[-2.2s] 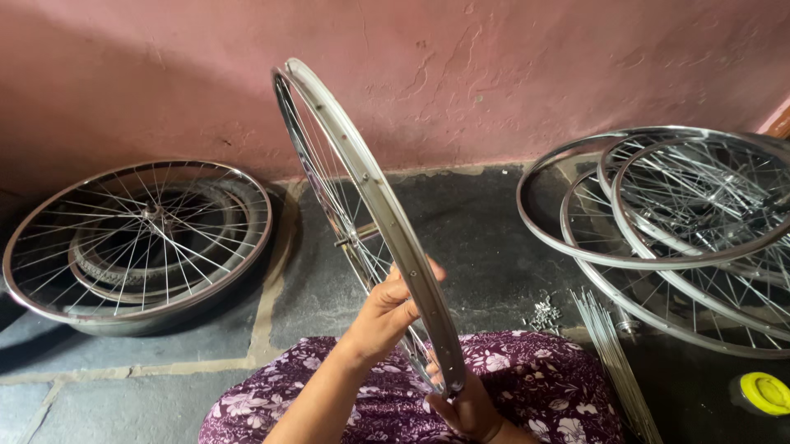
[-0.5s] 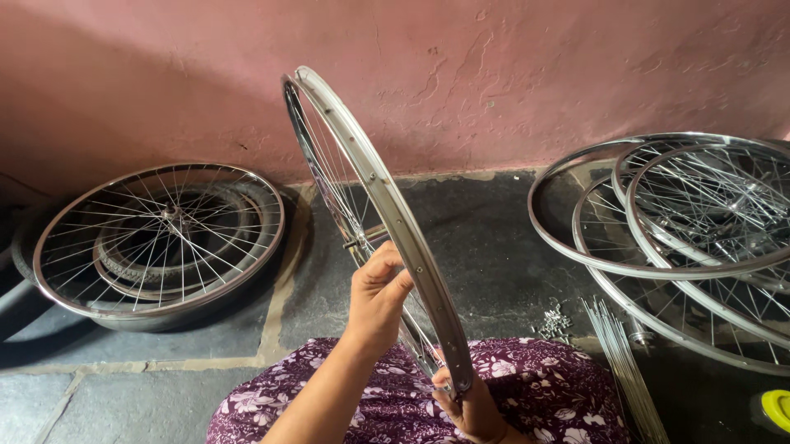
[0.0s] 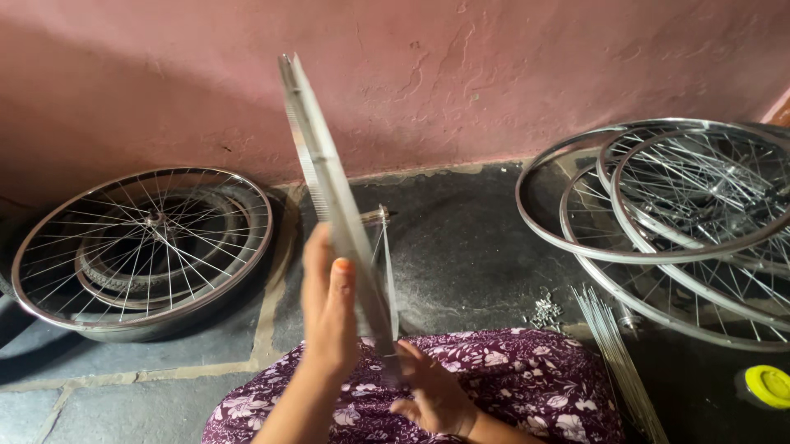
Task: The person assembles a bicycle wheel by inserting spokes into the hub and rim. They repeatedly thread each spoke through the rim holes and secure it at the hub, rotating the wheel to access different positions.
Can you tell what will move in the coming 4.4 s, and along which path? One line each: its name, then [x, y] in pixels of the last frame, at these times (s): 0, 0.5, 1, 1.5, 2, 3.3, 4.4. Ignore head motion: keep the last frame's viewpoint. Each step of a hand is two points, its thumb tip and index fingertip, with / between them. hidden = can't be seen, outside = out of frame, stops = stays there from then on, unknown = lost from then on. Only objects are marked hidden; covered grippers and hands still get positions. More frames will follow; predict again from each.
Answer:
partly laced bicycle wheel: [352, 220] [337, 223] [341, 230] [328, 236] [323, 233] [319, 232] [332, 233]
left hand: [349, 261]/[344, 223] [307, 331]/[286, 307] [306, 331]/[281, 277] [263, 370]/[241, 309] [241, 355]/[217, 293] [214, 359]/[187, 295] [226, 356]/[201, 296]
right hand: [397, 411]/[404, 382] [580, 332]/[587, 318] [630, 382]/[645, 389] [654, 388]/[657, 394] [652, 394]/[656, 399] [473, 257]/[468, 250] [491, 242]/[491, 238]

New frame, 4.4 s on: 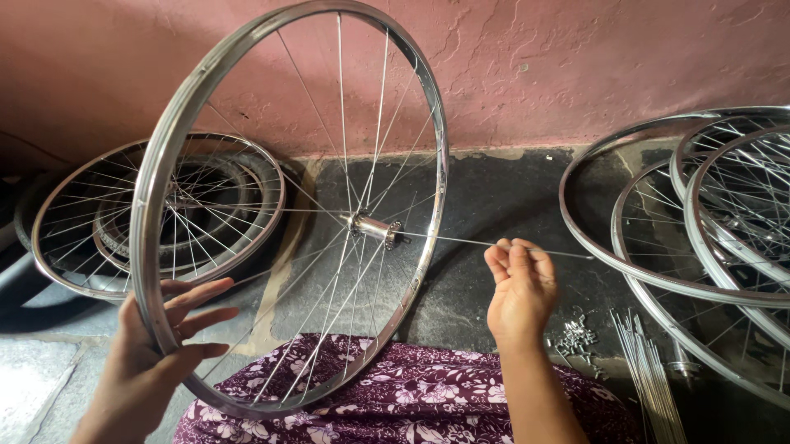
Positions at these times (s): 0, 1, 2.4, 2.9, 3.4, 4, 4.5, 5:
partly laced bicycle wheel: [333, 222] [375, 223] [365, 227] [357, 223] [353, 216] [357, 211] [355, 210] [357, 202]
thin steel spoke: [494, 244] [405, 230] [337, 200] hidden hidden hidden hidden hidden
left hand: [206, 347]/[184, 281] [339, 220]/[349, 217] [321, 149]/[312, 141] [277, 171]/[291, 160] [216, 342]/[232, 276] [257, 342]/[257, 332] [245, 250]/[240, 214] [224, 252]/[224, 217]
right hand: [518, 249]/[518, 244] [409, 236]/[424, 224] [398, 238]/[417, 225] [393, 234]/[409, 218] [407, 240]/[399, 230] [410, 247]/[408, 217] [585, 310]/[575, 302] [574, 311]/[579, 315]

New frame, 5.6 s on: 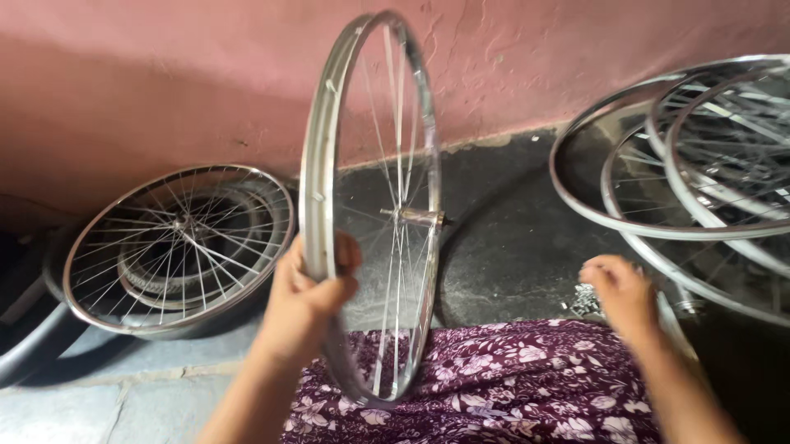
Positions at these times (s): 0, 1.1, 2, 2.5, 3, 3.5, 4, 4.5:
partly laced bicycle wheel: [389, 215] [364, 237] [390, 227] [381, 233] stops
left hand: [350, 289]/[344, 257] [428, 287]/[436, 283] [445, 277]/[448, 272] [431, 272]/[441, 267] stops
right hand: [590, 273]/[589, 269] [445, 385]/[443, 381] [513, 338]/[505, 329] [455, 291]/[444, 273] [465, 300]/[468, 278] [442, 294]/[430, 277] [433, 292]/[427, 278] [429, 298]/[421, 282]

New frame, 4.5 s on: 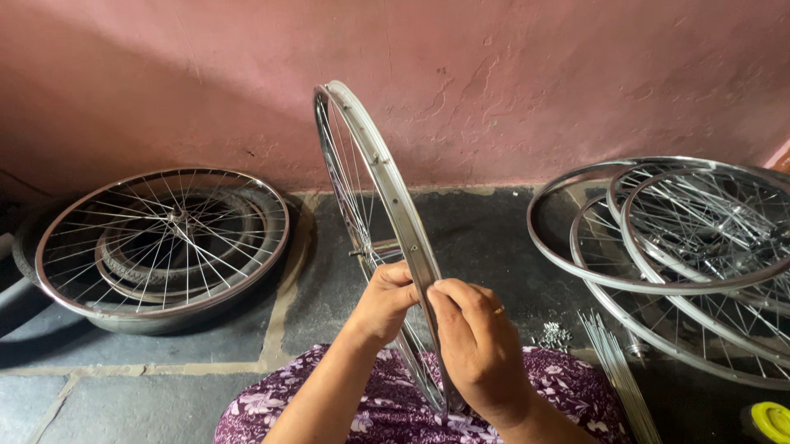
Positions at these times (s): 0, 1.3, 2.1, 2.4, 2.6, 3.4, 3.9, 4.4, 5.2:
left hand: [426, 289]/[434, 285] [434, 289]/[450, 275] [435, 296]/[446, 293] [429, 297]/[438, 296] [428, 297]/[437, 298] [428, 295]/[438, 295] [430, 295]/[435, 290] [429, 286]/[441, 274] [418, 246]/[421, 247]
right hand: [434, 304]/[433, 286] [387, 252]/[408, 183] [412, 278]/[454, 199] [430, 395]/[479, 336] [431, 430]/[460, 380] [430, 418]/[439, 379] [436, 415]/[446, 382] [437, 413]/[445, 384] [437, 414]/[447, 389]

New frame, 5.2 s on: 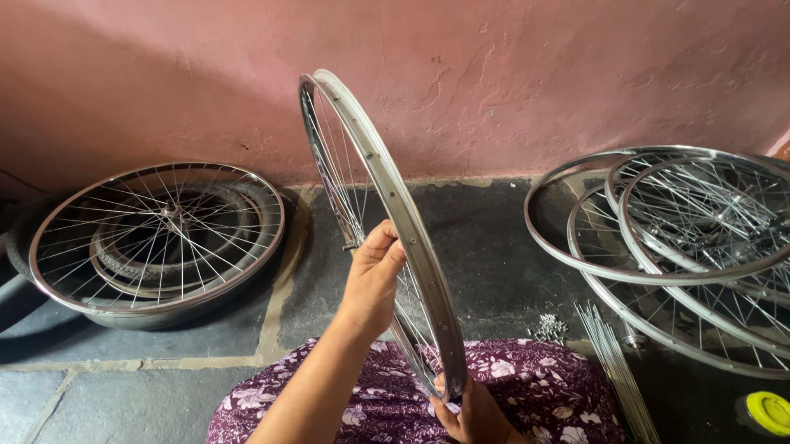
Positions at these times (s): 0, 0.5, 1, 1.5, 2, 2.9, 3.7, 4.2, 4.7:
partly laced bicycle wheel: [379, 239] [375, 237] [376, 236] [346, 233] [367, 234] [369, 241] [349, 226] [341, 223] [333, 223]
thin steel spoke: hidden hidden hidden hidden hidden hidden [526, 222] [474, 240] [447, 248]
left hand: [410, 239]/[413, 239] [431, 324]/[432, 320] [426, 307]/[439, 298] [324, 296]/[305, 248] [335, 377]/[290, 333] [265, 359]/[264, 296] [256, 310]/[249, 244] [219, 308]/[208, 244] [208, 312]/[193, 249]
right hand: [433, 405]/[443, 381] [435, 403]/[443, 380] [427, 402]/[434, 374] [422, 390]/[417, 385] [639, 431]/[656, 426] [659, 417]/[662, 421] [579, 259]/[570, 251] [564, 256]/[535, 253] [534, 259]/[510, 257]

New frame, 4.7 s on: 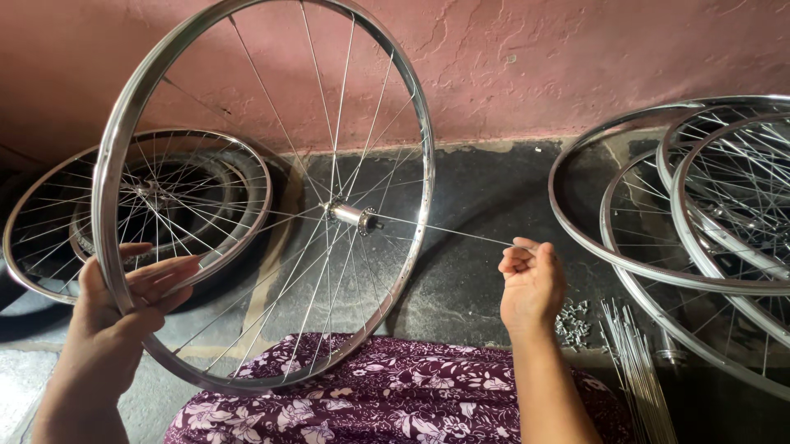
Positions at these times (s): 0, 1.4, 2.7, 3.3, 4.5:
partly laced bicycle wheel: [309, 207] [347, 226] [339, 227] [337, 227] [345, 226]
thin steel spoke: [449, 231] [309, 214] [283, 204] [307, 174] hidden
left hand: [159, 316]/[138, 244] [243, 365]/[237, 329] [244, 157]/[220, 153] [283, 129]/[280, 105] [225, 396]/[229, 327]
right hand: [552, 248]/[523, 243] [402, 247]/[413, 209] [396, 258]/[400, 219] [392, 259]/[398, 220] [401, 255]/[398, 253]

